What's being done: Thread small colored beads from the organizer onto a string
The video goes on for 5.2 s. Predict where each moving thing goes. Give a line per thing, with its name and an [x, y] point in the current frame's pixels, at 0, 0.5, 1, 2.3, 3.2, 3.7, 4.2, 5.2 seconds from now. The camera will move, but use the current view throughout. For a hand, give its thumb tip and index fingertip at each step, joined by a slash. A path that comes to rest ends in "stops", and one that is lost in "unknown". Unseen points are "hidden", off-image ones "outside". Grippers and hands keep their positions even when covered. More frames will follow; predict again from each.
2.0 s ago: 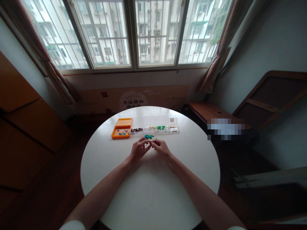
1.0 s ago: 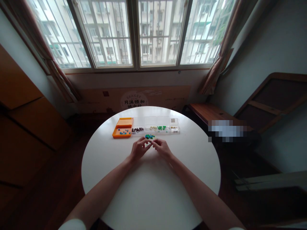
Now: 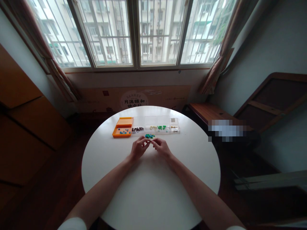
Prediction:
left hand: [150, 142]/[151, 141] [132, 131]/[132, 132] [133, 134]/[132, 134] [136, 127]/[135, 129] [147, 144]/[148, 138] [147, 144]/[148, 142] [147, 145]/[148, 145] [148, 145]/[150, 144]

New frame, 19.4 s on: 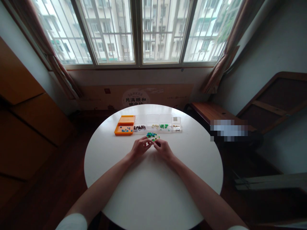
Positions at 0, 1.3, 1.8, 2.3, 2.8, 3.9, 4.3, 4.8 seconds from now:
left hand: [152, 144]/[153, 144] [152, 144]/[152, 144] [152, 144]/[152, 143] [138, 130]/[137, 130] [136, 127]/[136, 125] [147, 143]/[148, 140] [147, 143]/[148, 142] [148, 144]/[148, 144]
right hand: [154, 143]/[153, 145] [154, 143]/[152, 145] [154, 142]/[152, 144] [155, 143]/[152, 142] [154, 143]/[152, 144] [160, 144]/[158, 140] stops

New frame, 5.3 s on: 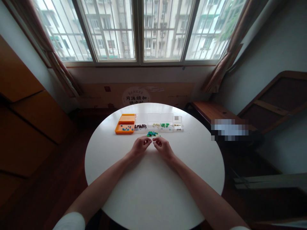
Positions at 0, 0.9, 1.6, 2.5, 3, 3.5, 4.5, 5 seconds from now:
right hand: [155, 143]/[153, 142] [154, 142]/[153, 143] [154, 142]/[153, 144] [154, 142]/[153, 143] [154, 142]/[152, 141] [154, 141]/[154, 142] [154, 141]/[152, 142] [160, 135]/[159, 136]

